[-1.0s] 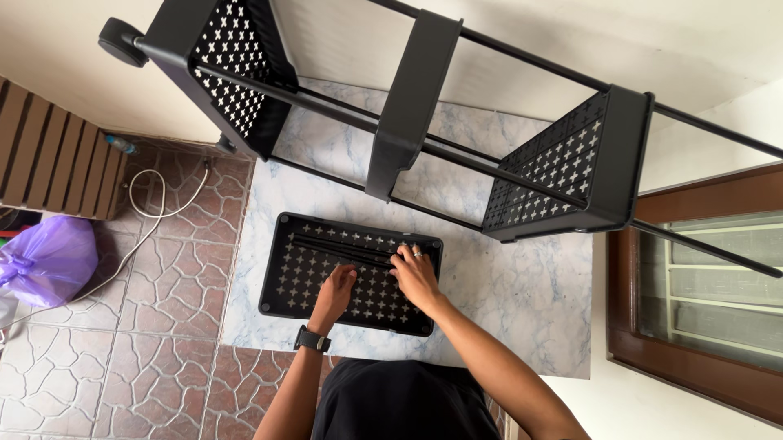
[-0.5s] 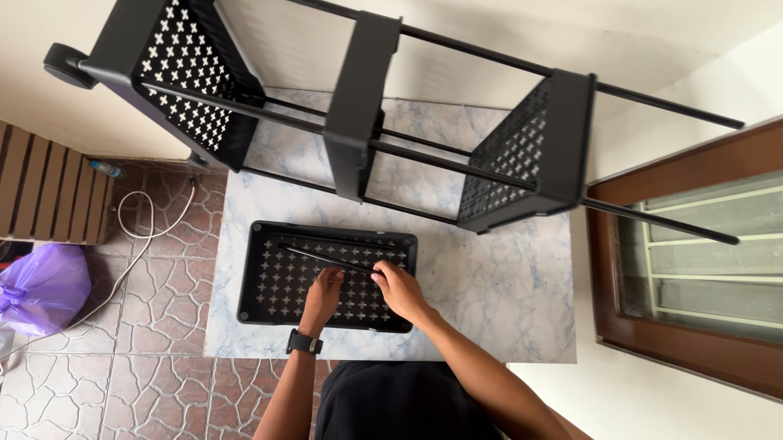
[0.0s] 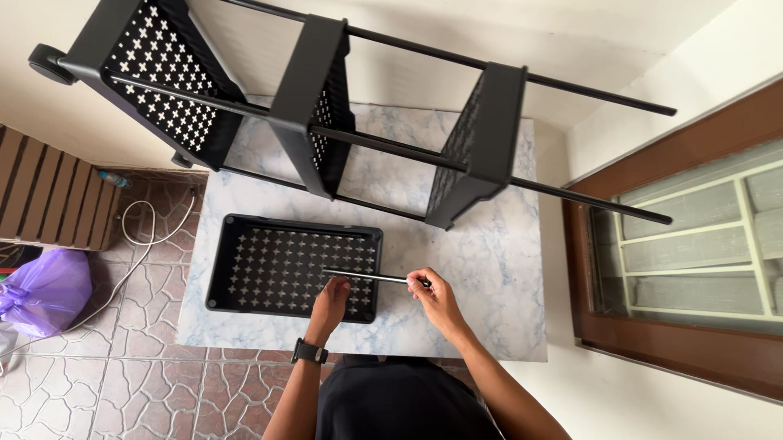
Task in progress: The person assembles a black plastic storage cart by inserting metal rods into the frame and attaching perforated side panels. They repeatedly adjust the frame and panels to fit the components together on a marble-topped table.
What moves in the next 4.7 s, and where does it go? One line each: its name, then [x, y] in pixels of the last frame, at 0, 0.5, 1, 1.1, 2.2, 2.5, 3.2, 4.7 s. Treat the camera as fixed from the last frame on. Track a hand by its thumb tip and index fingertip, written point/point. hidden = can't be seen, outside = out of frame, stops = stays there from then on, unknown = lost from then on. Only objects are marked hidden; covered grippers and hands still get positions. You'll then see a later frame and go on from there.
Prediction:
black plastic storage cart frame: [308, 120] [308, 120] [308, 120] [308, 120] [308, 120] [321, 92] [307, 98] [282, 121]
black perforated plastic tray: [295, 269] [295, 269] [295, 269] [295, 269] [427, 313] [497, 327] [508, 230] [523, 226]
black metal rod: [377, 277] [380, 286] [391, 301] [385, 297] [506, 364] [536, 421] [514, 300] [544, 284]
left hand: [346, 285]/[345, 283] [316, 278]/[316, 270] [340, 279]/[336, 277] [316, 277]/[318, 275] [327, 192]/[288, 165] [334, 165]/[301, 148] [325, 170]/[295, 163] [301, 188]/[275, 186]
right hand: [410, 281]/[408, 282] [436, 295]/[431, 296] [377, 304]/[388, 288] [367, 297]/[385, 280] [495, 356]/[499, 354] [535, 400]/[531, 399] [514, 282]/[513, 292] [531, 271]/[555, 282]

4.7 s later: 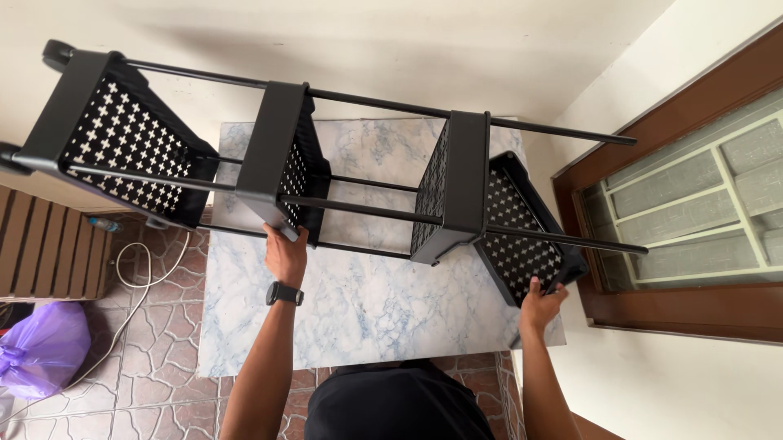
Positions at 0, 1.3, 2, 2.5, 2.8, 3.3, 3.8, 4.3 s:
black plastic storage cart frame: [279, 169] [257, 189] [268, 183] [276, 182] [284, 184] [300, 215] [293, 210] [295, 199]
black perforated plastic tray: [520, 232] [434, 140] stops
black metal rod: [548, 287] [555, 202] [508, 221] [451, 275] [453, 300] [464, 292] [455, 284] [452, 272]
left hand: [302, 226]/[276, 226] [290, 239]/[259, 239] [295, 236]/[262, 240] [299, 244]/[264, 231] [286, 255]/[260, 243] [286, 238]/[268, 214] [283, 231]/[266, 210] [284, 215]/[269, 198]
right hand: [534, 277]/[559, 284] [550, 190]/[548, 190] [493, 206]/[492, 201] [435, 266]/[445, 283] [441, 288]/[441, 299] [458, 271]/[454, 275] [451, 259]/[448, 264] [447, 249]/[446, 252]

